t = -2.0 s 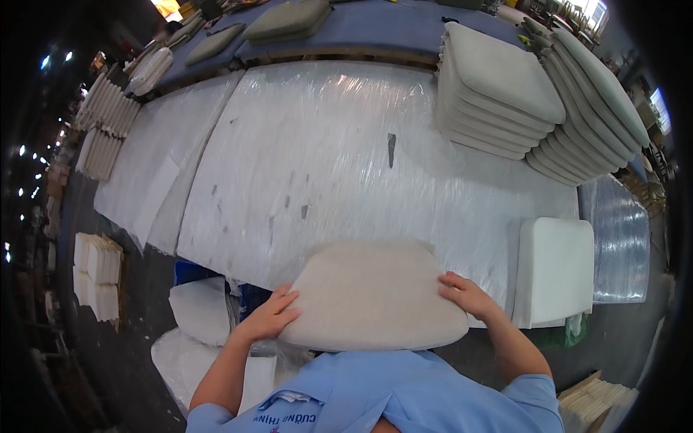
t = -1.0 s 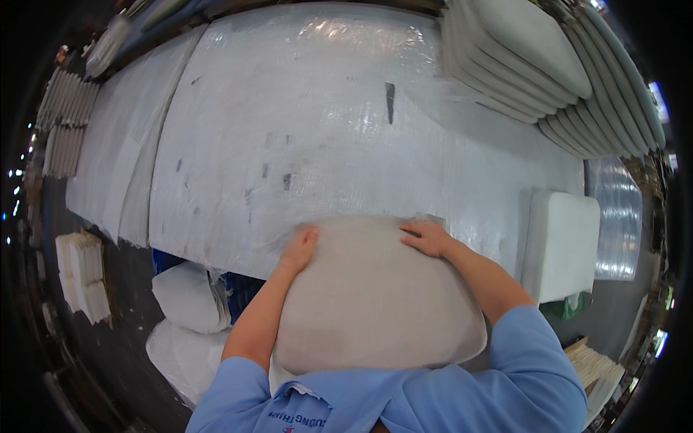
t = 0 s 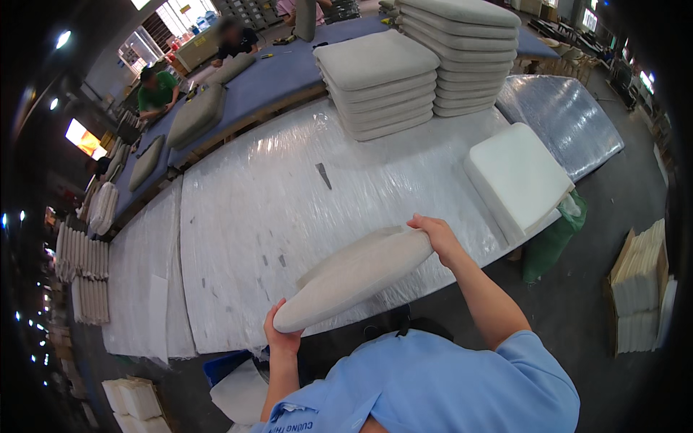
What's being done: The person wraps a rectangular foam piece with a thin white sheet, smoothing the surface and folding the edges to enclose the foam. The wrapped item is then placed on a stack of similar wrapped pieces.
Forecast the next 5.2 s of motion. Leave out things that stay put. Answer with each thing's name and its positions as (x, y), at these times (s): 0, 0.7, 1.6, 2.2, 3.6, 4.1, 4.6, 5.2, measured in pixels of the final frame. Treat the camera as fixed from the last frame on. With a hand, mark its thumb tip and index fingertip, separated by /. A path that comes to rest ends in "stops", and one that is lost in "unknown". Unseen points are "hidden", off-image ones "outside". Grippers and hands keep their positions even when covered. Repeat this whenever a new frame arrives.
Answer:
gray fabric-covered cushion: (355, 277) (376, 299) (381, 112) (380, 45) stops
left hand: (272, 307)/(286, 297) (311, 331)/(325, 327) (303, 152)/(294, 148) (340, 67)/(326, 69) (379, 253)/(380, 252) (368, 279)/(367, 281) (457, 219)/(449, 224) (512, 204)/(488, 213)
right hand: (415, 214)/(408, 225) (444, 258)/(438, 261) (469, 124)/(458, 121) (432, 54)/(439, 55) (491, 330)/(491, 332) (465, 325)/(463, 328) (538, 218)/(535, 219) (547, 172)/(550, 176)

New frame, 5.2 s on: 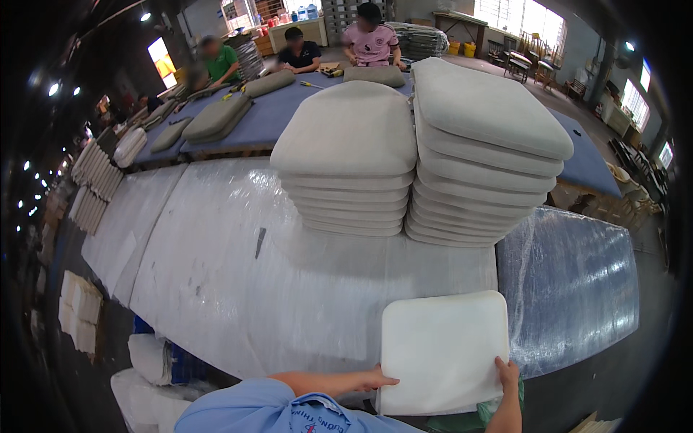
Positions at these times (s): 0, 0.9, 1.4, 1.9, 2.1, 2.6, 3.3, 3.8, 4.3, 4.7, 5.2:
white foam pad: (444, 351) (305, 358) (250, 332) (257, 329) (258, 332) (250, 330) stops
left hand: (403, 378)/(386, 364) (258, 348)/(266, 346) (219, 342)/(212, 320) (245, 370)/(240, 345) (254, 376)/(249, 359) (303, 417)/(300, 408) (326, 404)/(321, 393) (321, 419)/(312, 408) (333, 408)/(328, 397) (326, 406)/(320, 398) (326, 414)/(317, 406)
right hand: (496, 357)/(500, 360) (356, 389)/(378, 388) (297, 371)/(312, 366) outside (449, 424)/(450, 423) (504, 401)/(508, 398) (493, 401)/(497, 392) (488, 404)/(494, 400) (498, 400)/(497, 396) (493, 399)/(494, 398) (490, 399)/(489, 396)

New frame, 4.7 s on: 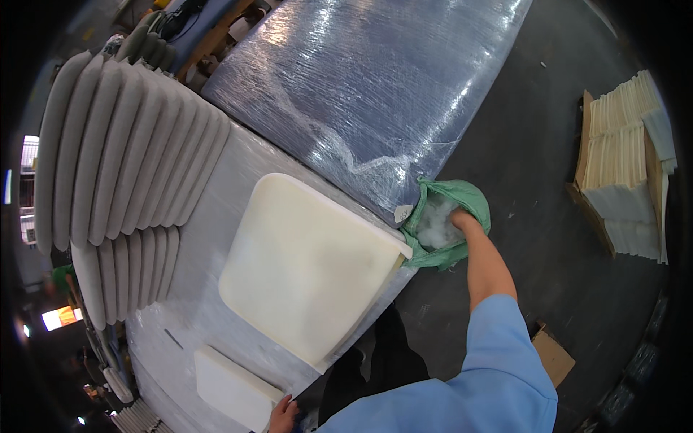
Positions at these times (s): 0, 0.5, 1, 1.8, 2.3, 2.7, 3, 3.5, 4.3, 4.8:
wad of white fiber stuffing: hidden hidden (431, 229) (386, 298) (331, 324) (302, 362) (285, 385) (257, 426) (242, 422) (230, 409)
left hand: (294, 400)/(293, 392) (304, 403)/(301, 397) (299, 399)/(296, 391) (373, 297)/(362, 267) (308, 319)/(308, 304) (292, 369)/(278, 335) (272, 395)/(263, 367) (246, 431)/(242, 420) (236, 426)/(240, 421) (222, 408)/(224, 405)
right hand: (450, 210)/(453, 204) (440, 223)/(438, 217) (428, 232)/(429, 224) (406, 267)/(384, 271) (360, 322)/(352, 314) (306, 364)/(290, 343) (284, 379)/(287, 371) (250, 418)/(248, 412) (235, 416)/(237, 413) (218, 400)/(221, 397)

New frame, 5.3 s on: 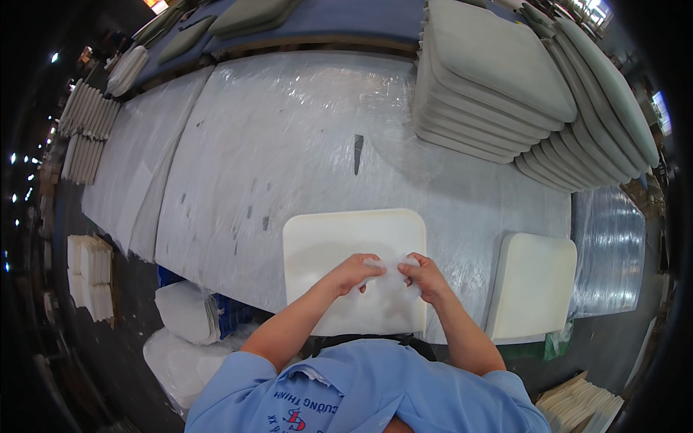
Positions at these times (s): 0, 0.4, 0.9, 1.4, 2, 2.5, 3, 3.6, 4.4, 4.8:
wad of white fiber stuffing: (389, 277) (394, 266) (405, 228) (407, 230) (403, 239) (397, 247) (404, 227) (410, 234) (398, 248) (391, 266)
left hand: (386, 269)/(385, 268) (389, 264)/(387, 262) (387, 234)/(400, 222) (387, 241)/(398, 223) (393, 227)/(395, 224) (385, 244)/(387, 239) (398, 226)/(394, 220) (406, 237)/(405, 213) (391, 240)/(396, 235) (375, 242)/(392, 238)
right hand: (400, 264)/(402, 264) (409, 258)/(407, 250) (422, 237)/(418, 229) (423, 236)/(419, 225) (419, 232)/(416, 231) (411, 236)/(410, 236) (411, 226)/(417, 222) (414, 224)/(410, 227) (422, 220)/(406, 223) (399, 266)/(400, 267)

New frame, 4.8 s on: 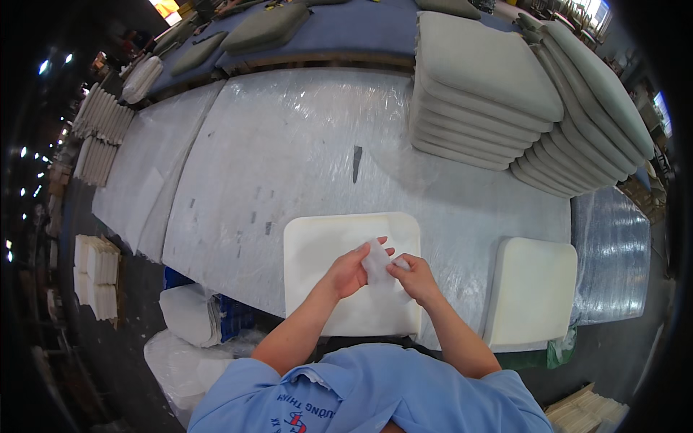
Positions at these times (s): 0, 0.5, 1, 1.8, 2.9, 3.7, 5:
wad of white fiber stuffing: (380, 266) (393, 300) (395, 318) (391, 340) (332, 290) (330, 274) (328, 277)
left hand: (364, 242)/(381, 239) (383, 295)/(390, 291) (378, 307)/(387, 300) (385, 348)/(373, 337) (320, 279)/(328, 279) (325, 267)/(331, 266) (320, 275)/(324, 275)
right hand: (388, 266)/(390, 267) (405, 295)/(405, 296) (404, 332)/(404, 322) (393, 344)/(389, 335) (338, 279)/(340, 275) (327, 270)/(330, 271) (329, 281)/(332, 284)

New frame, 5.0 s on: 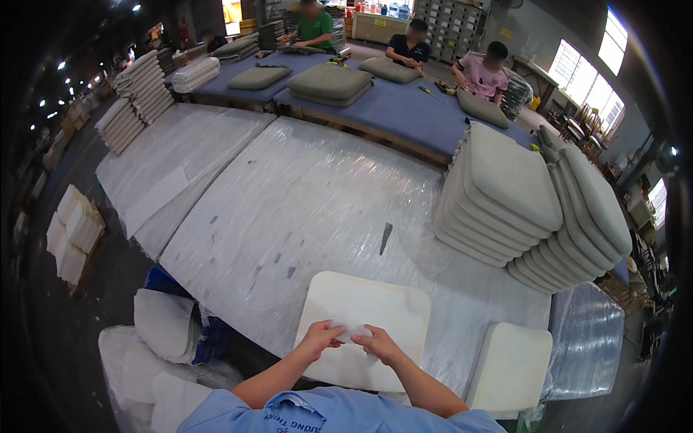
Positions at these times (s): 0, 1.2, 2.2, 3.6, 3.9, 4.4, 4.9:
wad of white fiber stuffing: (351, 330) (328, 285) stops
left hand: (344, 327)/(345, 328) (320, 297)/(318, 288) (335, 297)/(327, 277) (352, 304)/(344, 285) stops
right hand: (352, 333)/(353, 337) (340, 284)/(346, 283) (348, 266)/(344, 271) (321, 274)/(325, 272) (323, 277)/(328, 273) (343, 267)/(348, 265) (332, 271)/(338, 271)

